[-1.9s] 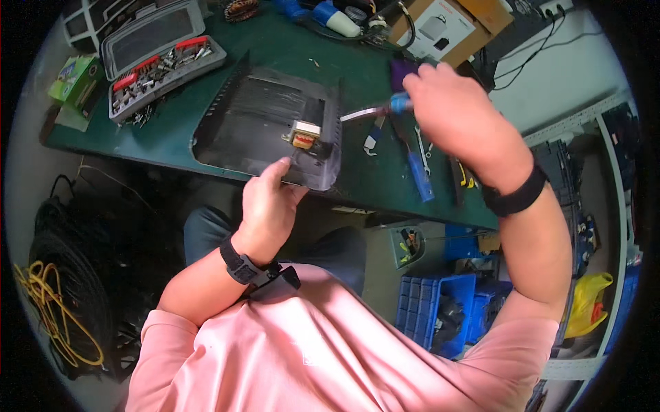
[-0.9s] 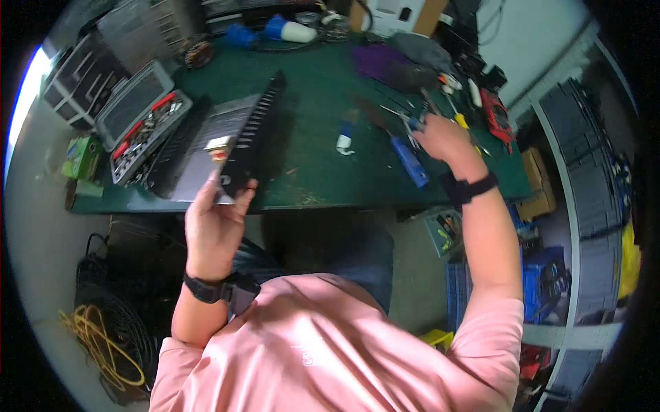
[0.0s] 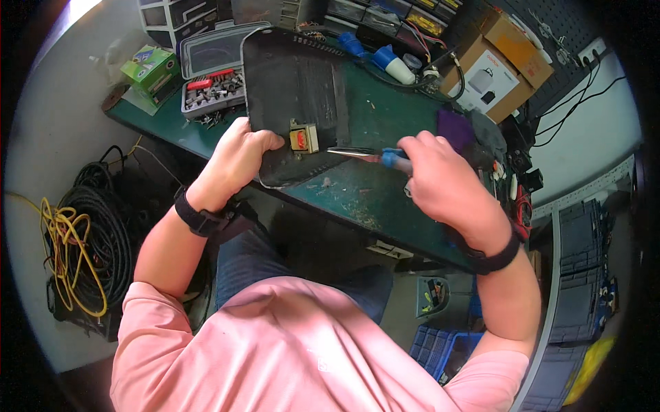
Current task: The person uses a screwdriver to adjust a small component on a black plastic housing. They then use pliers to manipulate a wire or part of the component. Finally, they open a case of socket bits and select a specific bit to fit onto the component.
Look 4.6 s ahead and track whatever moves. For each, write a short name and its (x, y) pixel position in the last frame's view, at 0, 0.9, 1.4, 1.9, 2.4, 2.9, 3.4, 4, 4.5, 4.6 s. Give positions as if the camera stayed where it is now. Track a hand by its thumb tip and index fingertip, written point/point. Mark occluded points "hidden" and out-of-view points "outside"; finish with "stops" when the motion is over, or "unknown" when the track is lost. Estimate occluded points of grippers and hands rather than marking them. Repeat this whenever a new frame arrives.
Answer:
black vented housing with small transformer: (295, 103) (343, 98) (329, 105) (324, 111) (318, 109) (318, 109) (319, 112) (320, 115) (311, 110) (309, 108)
needle-nose pliers with blue and grey handles: (386, 158) (369, 175) (361, 184) (359, 190) (357, 191) (358, 186) (364, 188) (361, 194) (366, 178) (368, 172)
left hand: (276, 141)/(281, 134) (317, 130)/(318, 123) (308, 138)/(311, 125) (303, 149)/(308, 136) (300, 148)/(305, 137) (299, 146)/(304, 132) (301, 148)/(305, 134) (303, 153)/(306, 140) (294, 152)/(299, 134) (294, 149)/(299, 136)
right hand: (415, 167)/(412, 158) (393, 192)/(390, 182) (382, 202)/(386, 193) (379, 205)/(387, 195) (379, 207)/(384, 197) (377, 198)/(386, 183) (382, 203)/(390, 184) (376, 209)/(388, 200) (390, 182)/(391, 164) (394, 173)/(392, 153)

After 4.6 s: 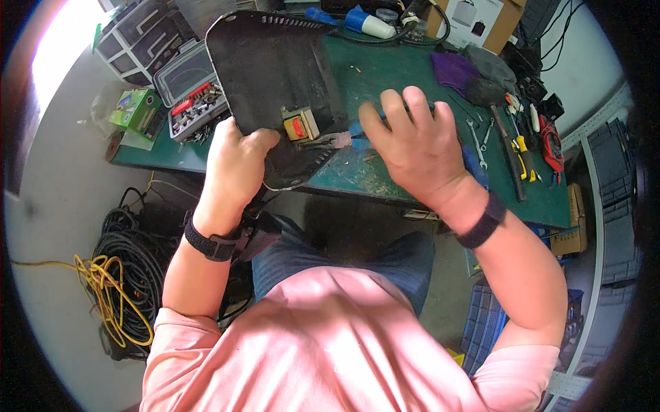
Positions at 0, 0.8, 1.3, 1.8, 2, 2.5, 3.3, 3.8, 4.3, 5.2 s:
black vented housing with small transformer: (274, 93) (282, 98) (285, 97) (273, 96) (275, 103) (285, 115) (273, 123) (298, 131) (297, 136) (297, 103)
needle-nose pliers with blue and grey handles: (354, 137) (361, 158) (360, 155) (370, 143) (461, 130) (479, 137) stops
small thin metal pin: hidden hidden hidden hidden (366, 157) (366, 157) (378, 161) (388, 165) (430, 195) (367, 185)
left hand: (271, 137)/(275, 123) (279, 140)/(284, 128) (283, 145)/(286, 127) (257, 139)/(261, 129) (239, 139)/(245, 132) (230, 149)/(243, 147) (226, 157)/(243, 140) (261, 170)/(275, 165) (268, 180)/(275, 176) (239, 161)/(270, 147)
right hand: (385, 130)/(374, 109) (386, 169)/(390, 153) (387, 164)/(390, 148) (403, 145)/(406, 134) (470, 145)/(479, 140) (478, 144)/(494, 145) (353, 167)/(355, 166) (389, 167)/(394, 161) (429, 201)/(436, 199) (368, 192)/(362, 186)

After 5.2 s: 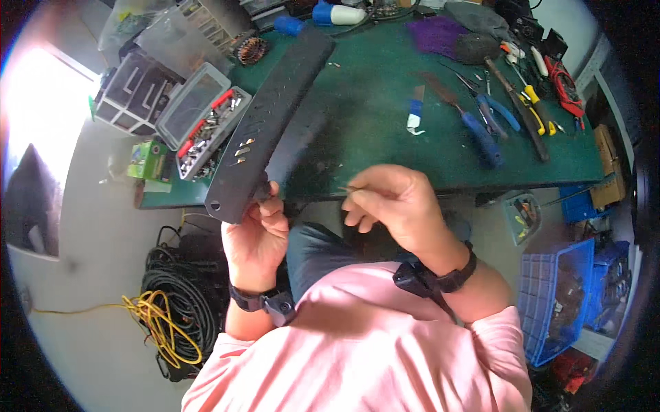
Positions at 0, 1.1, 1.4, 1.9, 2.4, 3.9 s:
black vented housing with small transformer: (268, 124) (251, 107) (244, 107) (248, 108) (252, 109) (272, 114)
small thin metal pin: (350, 188) (265, 167) (262, 166) (263, 167) (267, 168) (290, 172)
right hand: (354, 194)/(348, 189) (275, 170)/(273, 172) (275, 175)/(270, 172) (271, 173)/(274, 174) (279, 176)/(279, 174) (298, 180)/(303, 173)

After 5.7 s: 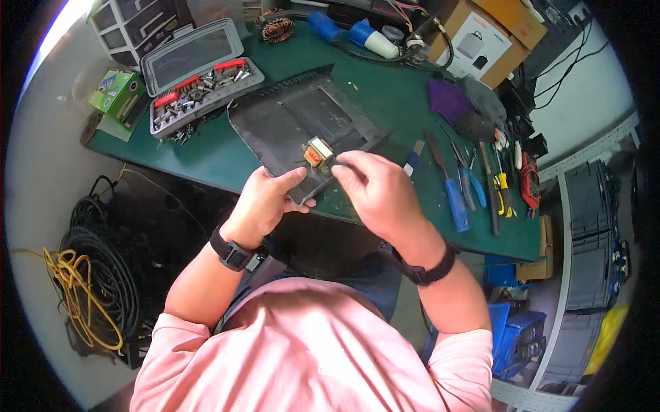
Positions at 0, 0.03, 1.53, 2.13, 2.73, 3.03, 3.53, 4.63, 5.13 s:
needle-nose pliers with blue and grey handles: (465, 172) (465, 172) (465, 172) (465, 172) (465, 172) (466, 175) (467, 143) (379, 144) (375, 149)
left hand: (304, 166)/(309, 170) (304, 165)/(310, 170) (307, 193)/(275, 160) (308, 174)/(302, 175) (317, 173)/(311, 176) (312, 171)/(308, 176) (318, 175)/(314, 177) (323, 173)/(319, 178) (322, 173)/(321, 176)
right hand: (339, 173)/(347, 157) (341, 172)/(347, 155) (341, 180)/(341, 164) (343, 184)/(342, 166) (463, 179)/(473, 161) (466, 189)/(478, 172) (477, 166)/(469, 157) (414, 135)/(398, 121) (409, 139)/(398, 127)

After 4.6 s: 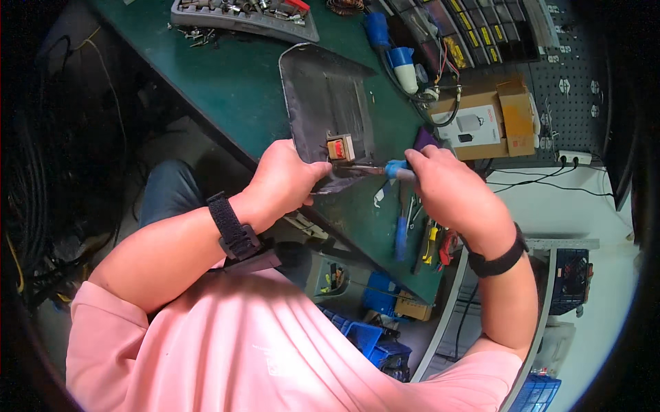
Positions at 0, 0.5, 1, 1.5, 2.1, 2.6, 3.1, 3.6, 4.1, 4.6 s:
needle-nose pliers with blue and grey handles: (390, 170) (386, 173) (382, 173) (389, 170) (383, 177) (385, 166) (399, 180) (399, 180) (394, 177) (389, 179)
left hand: (330, 167)/(317, 167) (330, 167)/(320, 167) (329, 167)/(319, 167) (329, 166)/(320, 166) (326, 168)/(317, 166) (328, 167)/(318, 164) (322, 166)/(316, 154) (319, 161)/(323, 150) (317, 162)/(321, 161) (320, 170)/(319, 167)
right hand: (424, 181)/(415, 161) (422, 183)/(417, 169) (415, 176)/(412, 164) (419, 180)/(415, 157) (419, 186)/(416, 175) (417, 165)/(409, 140) (426, 188)/(423, 175) (419, 186)/(416, 175) (422, 183)/(419, 171) (421, 190)/(418, 176)

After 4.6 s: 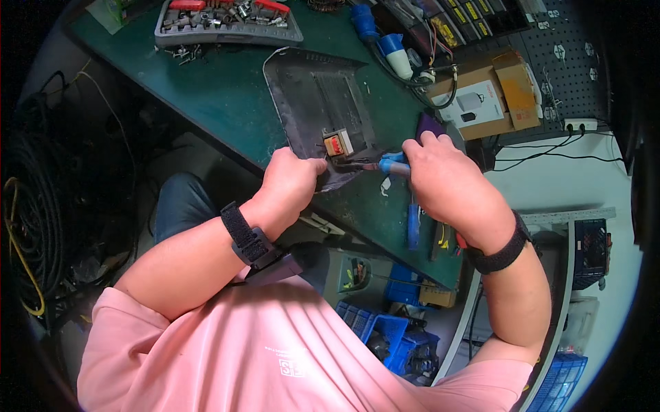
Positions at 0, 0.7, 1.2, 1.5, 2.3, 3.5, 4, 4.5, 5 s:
needle-nose pliers with blue and grey handles: (386, 165) (384, 168) (389, 167) (388, 169) (387, 162) (401, 173) (433, 189) (392, 157) (385, 165)
right hand: (423, 173)/(419, 160) (414, 175)/(418, 166) (427, 177)/(421, 162) (422, 176)/(420, 160) (430, 173)/(419, 147) (427, 195)/(419, 170) (439, 215)/(432, 181) (435, 171)/(423, 147) (420, 172)/(421, 160)

